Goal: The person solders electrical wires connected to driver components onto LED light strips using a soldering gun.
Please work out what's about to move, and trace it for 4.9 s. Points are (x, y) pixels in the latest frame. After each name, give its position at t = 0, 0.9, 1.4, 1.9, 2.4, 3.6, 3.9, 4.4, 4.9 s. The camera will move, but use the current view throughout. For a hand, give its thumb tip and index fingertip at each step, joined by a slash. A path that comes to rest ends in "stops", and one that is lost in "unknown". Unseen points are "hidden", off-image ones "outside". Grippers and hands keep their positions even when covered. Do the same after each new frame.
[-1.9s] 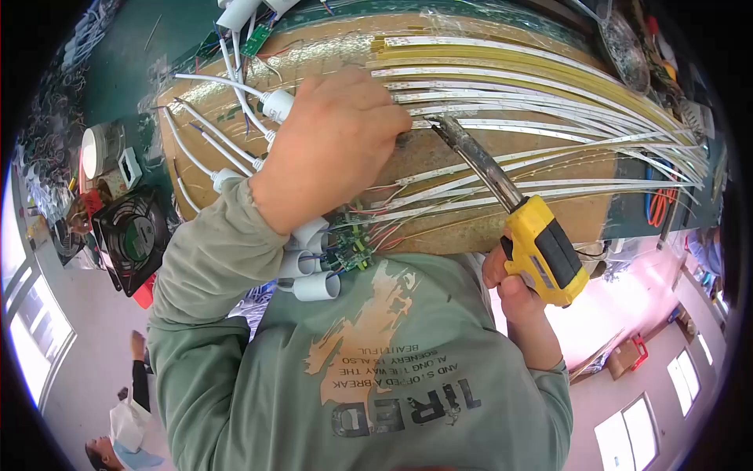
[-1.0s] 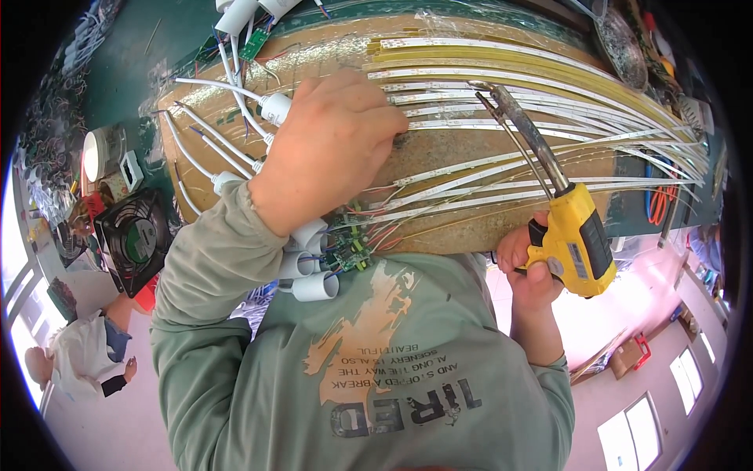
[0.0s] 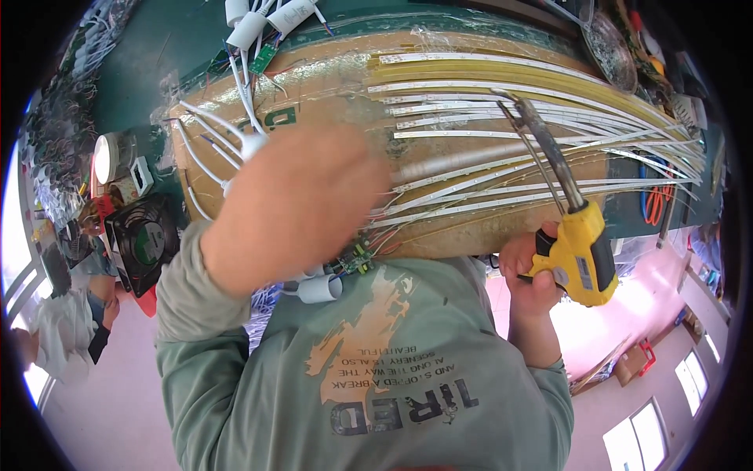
yellow soldering gun: (579, 238) (571, 223) (572, 222) (574, 220) (575, 221) (528, 240) (525, 235) (518, 231) (517, 229)
white end cap with cable and driver board: (292, 152) (318, 217) stops
white end cap with cable and driver board: (291, 14) (292, 1) (295, 20) (288, 16) (196, 31) (284, 117) stops
left hand: (356, 181)/(360, 172) (279, 10)/outside (258, 83)/(276, 67) (251, 76)/(262, 67) (162, 27)/(144, 15) (376, 134)/(371, 124) stops
right hand: (547, 281)/(541, 214) (540, 270)/(538, 201) (538, 267)/(538, 200) (539, 266)/(538, 199) (542, 266)/(539, 198) (497, 284)/(495, 274) (496, 291)/(496, 229) (489, 287)/(493, 237) (487, 283)/(492, 241)

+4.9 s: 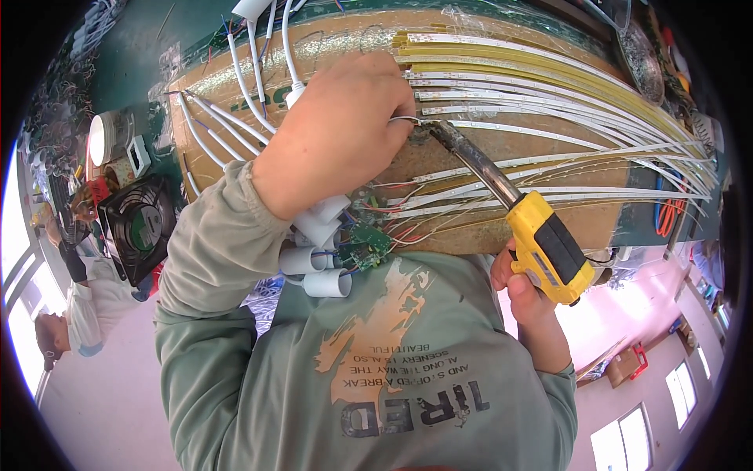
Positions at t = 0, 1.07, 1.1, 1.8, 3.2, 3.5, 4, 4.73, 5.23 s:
yellow soldering gun: (535, 230) (536, 229) (536, 229) (579, 233) (540, 237) (543, 238) (545, 236) (682, 179) (672, 172)
right hand: (501, 284)/(508, 239) (504, 286)/(510, 234) (503, 285)/(509, 234) (546, 280)/(549, 213) (505, 278)/(508, 271) (504, 275)/(508, 265) (510, 276)/(509, 269) (659, 187)/(655, 166) (651, 179)/(644, 176)

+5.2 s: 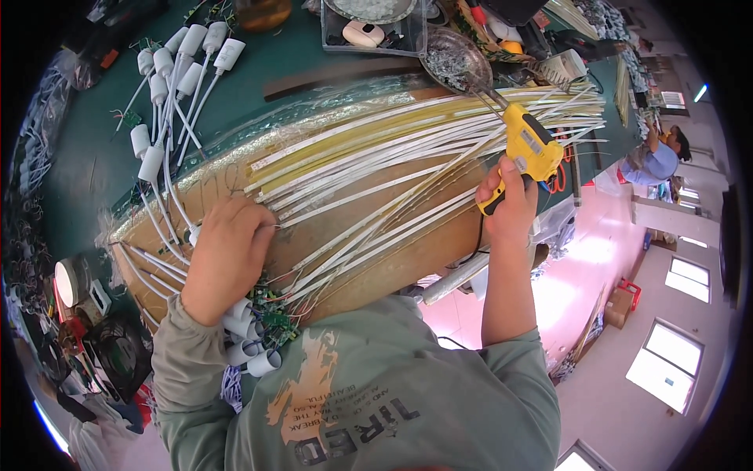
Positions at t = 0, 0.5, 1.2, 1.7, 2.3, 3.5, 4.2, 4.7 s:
yellow soldering gun: (526, 138) (535, 137) (539, 138) (527, 139) (525, 142) (533, 158) (410, 257) (406, 252)
long white LED strip: (382, 186) (386, 186) (385, 184) (384, 184) (382, 185) (377, 188) (367, 190) (362, 192)
right hand: (506, 159)/(502, 159) (527, 157)/(508, 143) (529, 159)/(514, 147) (508, 162)/(502, 159) (504, 164)/(501, 159) (518, 190)/(508, 163) (405, 307)/(397, 280) (403, 301)/(394, 271)

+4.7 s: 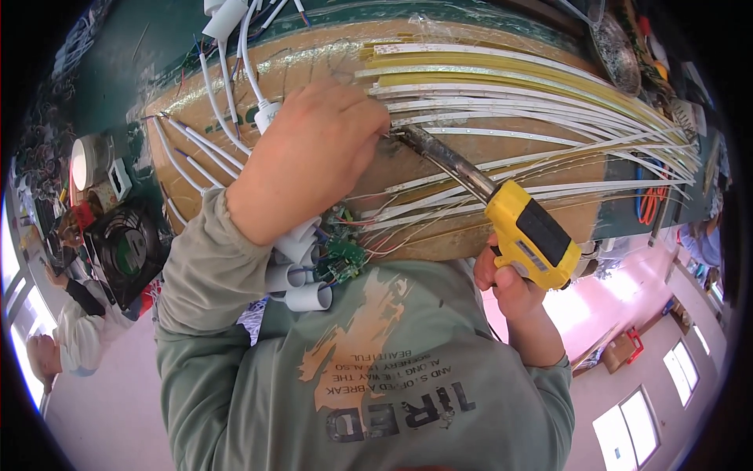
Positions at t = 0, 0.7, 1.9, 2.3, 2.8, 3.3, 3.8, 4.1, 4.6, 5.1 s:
yellow soldering gun: (516, 219) (528, 226) (525, 227) (523, 226) (521, 226) (521, 226) (531, 229) (569, 216) (577, 211) (575, 219)
right hand: (498, 274)/(491, 233) (510, 283)/(498, 222) (503, 283)/(496, 224) (502, 282)/(495, 225) (497, 279)/(494, 226) (494, 282)/(493, 236) (508, 285)/(498, 224) (536, 273)/(527, 198) (545, 256)/(536, 190) (539, 262)/(534, 196)

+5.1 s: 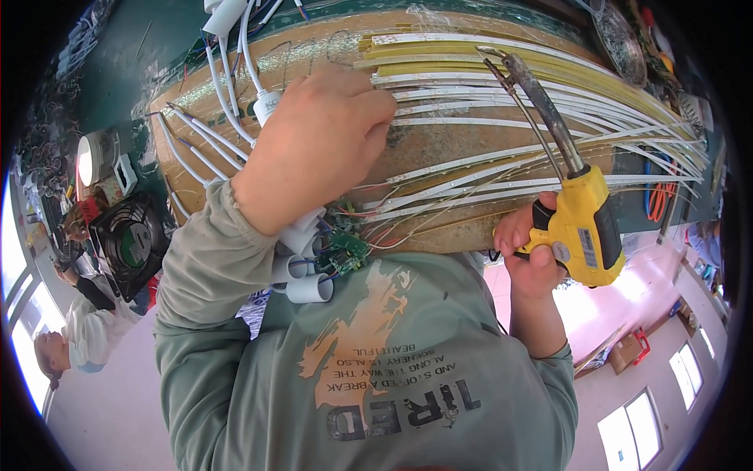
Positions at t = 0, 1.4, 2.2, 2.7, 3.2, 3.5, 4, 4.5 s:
yellow soldering gun: (581, 211) (573, 211) (571, 206) (578, 211) (579, 212) (578, 208) (580, 208) (576, 195)
white end cap with cable and driver board: (268, 107) (278, 155) stops
white end cap with cable and driver board: (225, 18) (225, 18) (225, 18) (225, 18) outside outside (171, 49) (269, 78)
long white LED strip: (508, 122) (510, 172) stops
left hand: (378, 124)/(376, 119) (358, 83)/(361, 60) (364, 107)/(365, 88) (364, 116)/(365, 95) (257, 15)/outside outside (132, 37)/(131, 19) (214, 63)/(223, 43)

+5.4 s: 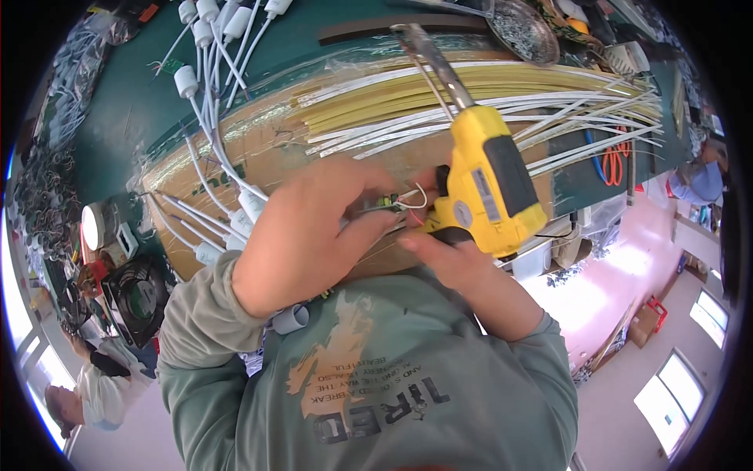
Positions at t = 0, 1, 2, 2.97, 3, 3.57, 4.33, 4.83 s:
yellow soldering gun: (482, 165) (468, 162) (476, 219) (466, 233) (466, 233) (461, 229) stops
white end cap with cable and driver board: (353, 208) (342, 232) hidden (229, 196) stops
left hand: (379, 223)/(383, 191) (359, 245)/(364, 217) (296, 196)/(307, 177) (307, 193)/(318, 180) stops
right hand: (405, 236)/(430, 173) (393, 243)/(422, 158) (430, 276)/(438, 211) (435, 287)/(438, 234) (436, 287)/(440, 250) (437, 283)/(440, 242) (439, 284)/(443, 246) (440, 279)/(443, 248)

